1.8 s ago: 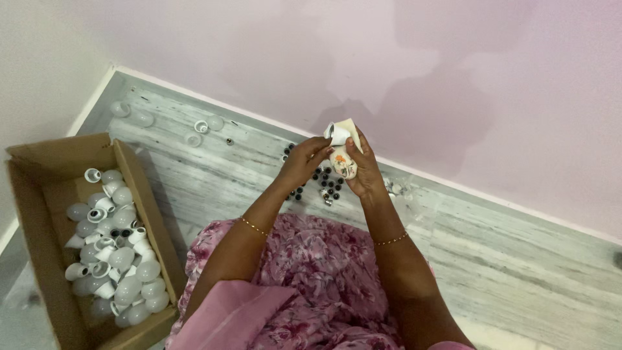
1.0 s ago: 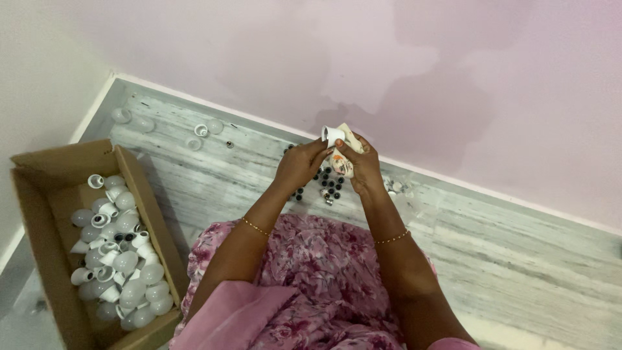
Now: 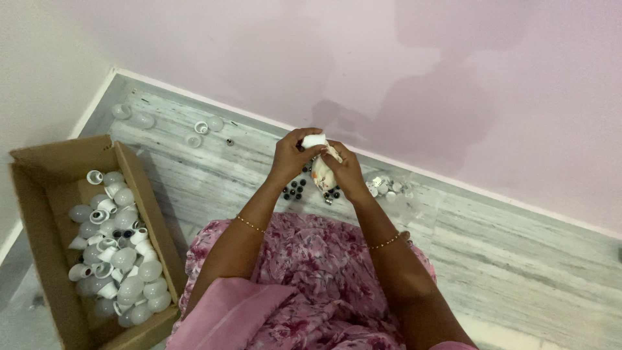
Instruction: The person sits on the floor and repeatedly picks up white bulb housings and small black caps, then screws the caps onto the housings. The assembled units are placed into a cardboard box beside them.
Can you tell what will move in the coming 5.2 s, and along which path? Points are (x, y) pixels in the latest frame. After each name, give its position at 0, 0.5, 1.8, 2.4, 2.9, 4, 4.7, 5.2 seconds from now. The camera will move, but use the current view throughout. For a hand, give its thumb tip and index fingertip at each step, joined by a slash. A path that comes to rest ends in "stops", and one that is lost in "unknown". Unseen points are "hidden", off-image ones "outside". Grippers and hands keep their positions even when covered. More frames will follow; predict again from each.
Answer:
cream cloth with orange print: (325, 170) (319, 173) hidden (323, 169) (329, 166) (348, 171) (328, 153) (330, 150)
white bulb housing: (314, 142) (315, 145) (309, 156) (177, 118) (63, 231) stops
white bulb housing: hidden hidden hidden hidden hidden hidden (303, 125) (314, 137)
left hand: (325, 147)/(320, 131) (317, 135)/(316, 130) (313, 138)/(304, 153) (164, 127)/(171, 120) (176, 127)/(173, 123) (292, 172)/(292, 165) (300, 129)/(298, 121) (312, 139)/(309, 136)
right hand: (323, 154)/(319, 144) (317, 160)/(315, 146) (316, 170)/(305, 161) (321, 158)/(317, 145) (326, 153)/(324, 142) (351, 162)/(350, 149) (338, 143)/(338, 134) (339, 140)/(340, 127)

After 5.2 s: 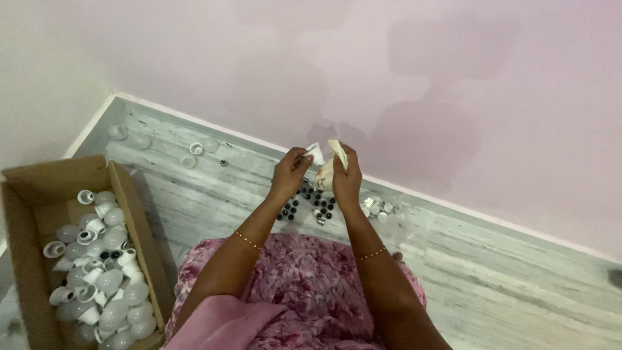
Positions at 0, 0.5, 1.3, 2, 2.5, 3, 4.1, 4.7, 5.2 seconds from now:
cream cloth with orange print: (329, 167) (317, 165) (325, 184) (329, 168) (327, 179) (345, 156) (318, 162) (322, 174) (313, 177)
white bulb housing: (314, 155) (312, 163) (323, 158) (322, 156) (319, 144) (314, 161) (297, 161) (309, 155) (308, 154)
right hand: (338, 158)/(339, 146) (309, 177)/(324, 148) (323, 170)/(319, 153) (315, 166)/(327, 145) (325, 172)/(316, 161) (350, 149)/(355, 138) (320, 162)/(319, 145) (319, 165)/(317, 155) (312, 174)/(311, 158)

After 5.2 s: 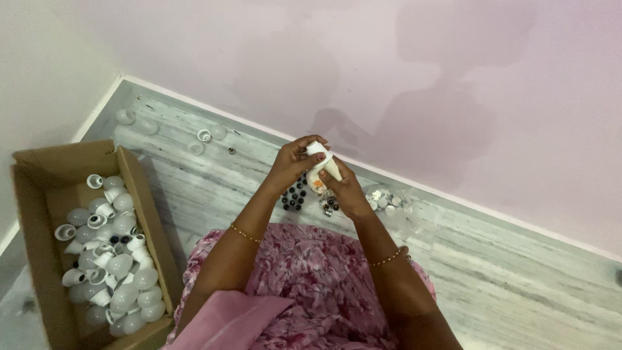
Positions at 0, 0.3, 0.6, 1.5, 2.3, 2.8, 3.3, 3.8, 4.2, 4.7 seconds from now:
cream cloth with orange print: (322, 174) (321, 178) (326, 176) (330, 170) (336, 168) (335, 176) (333, 164) (344, 161) (347, 166) (347, 172)
white bulb housing: (318, 152) (313, 155) (317, 153) (315, 155) (319, 153) (325, 157) (136, 135) (88, 274) stops
left hand: (323, 156)/(325, 143) (323, 155)/(317, 155) (314, 151)/(319, 138) (318, 146)/(315, 152) (323, 152)/(319, 148) (326, 167)/(330, 146) (125, 136)/(129, 132) (245, 125)/(243, 121) (305, 208)/(303, 206) (305, 209)/(305, 198)
right hand: (321, 171)/(320, 155) (317, 175)/(316, 163) (324, 166)/(320, 160) (319, 168)/(329, 159) (332, 166)/(336, 157) (331, 169)/(333, 155) (337, 158)/(331, 154) (345, 149)/(343, 147) (352, 159)/(352, 153) (349, 164)/(355, 159)

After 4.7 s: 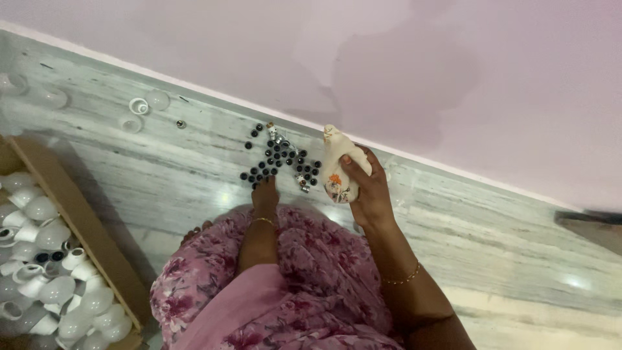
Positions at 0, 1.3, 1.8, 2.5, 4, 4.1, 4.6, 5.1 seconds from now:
cream cloth with orange print: (341, 165) (313, 143) (311, 152) (319, 160) (319, 162) (318, 158) (321, 163) (318, 159)
small metal and black bulb cap: hidden (292, 136) (297, 140) (307, 146) (310, 140) stops
left hand: (275, 187)/(273, 174) (285, 138)/(285, 128) (294, 144)/(299, 135) (302, 149)/(305, 139) (303, 146)/(305, 134) (301, 142)/(305, 133) (297, 142)/(303, 135) (303, 143)/(305, 135)
right hand: (346, 158)/(348, 147) (315, 158)/(317, 125) (311, 162)/(309, 128) (319, 162)/(315, 129) (318, 145)/(312, 127) (310, 149)/(315, 124) (315, 151)/(314, 127) (315, 143)/(310, 128)

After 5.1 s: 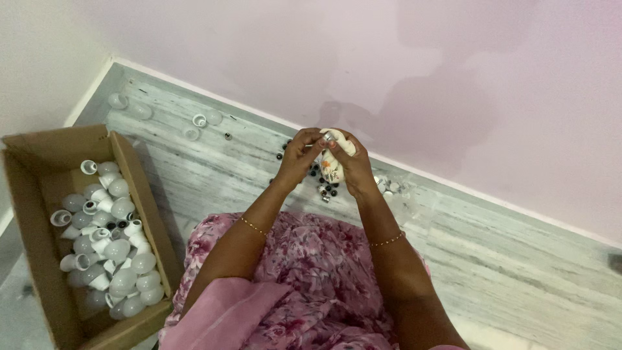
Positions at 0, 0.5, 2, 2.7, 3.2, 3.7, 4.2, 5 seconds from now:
cream cloth with orange print: (334, 157) (334, 153) (334, 157) (343, 152) (336, 160) (316, 164) (320, 157) (329, 161)
small metal and black bulb cap: (328, 138) (319, 133) (315, 135) (307, 134) (316, 142) (307, 147) (308, 145) (312, 137)
left hand: (323, 143)/(326, 138) (315, 140)/(317, 131) (307, 135)/(311, 137) (312, 143)/(309, 128) (320, 150)/(320, 132) (310, 139)/(309, 148) (309, 136)/(310, 138) (311, 146)/(313, 130)
right hand: (331, 141)/(330, 133) (332, 142)/(332, 133) (331, 149)/(334, 135) (341, 143)/(342, 132) (332, 152)/(333, 138) (313, 171)/(307, 151) (323, 166)/(312, 142) (327, 152)/(325, 143)

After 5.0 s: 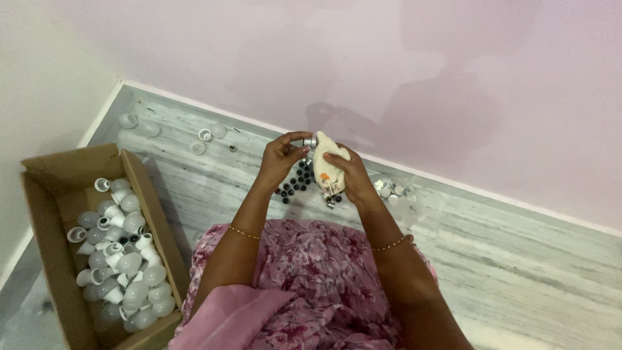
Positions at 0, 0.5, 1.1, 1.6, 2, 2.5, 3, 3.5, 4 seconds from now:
cream cloth with orange print: (328, 164) (310, 164) (301, 178) (324, 157) (325, 156) (324, 164) (333, 165) stops
small metal and black bulb cap: (310, 142) (302, 149) (290, 142) hidden hidden hidden (228, 222) hidden hidden
left hand: (309, 150)/(311, 134) (303, 139)/(304, 143) (288, 131)/(294, 136) (93, 193)/(111, 173) (154, 134)/(140, 135) (287, 201)/(281, 200) (284, 223)/(279, 224) (283, 220)/(278, 222) (283, 211)/(278, 215)
right hand: (326, 156)/(324, 147) (315, 179)/(305, 152) (301, 185)/(299, 154) (321, 163)/(328, 136) (323, 162)/(330, 133) (322, 171)/(330, 141) (331, 173)/(337, 146) (329, 175)/(334, 148) (333, 172)/(343, 138)

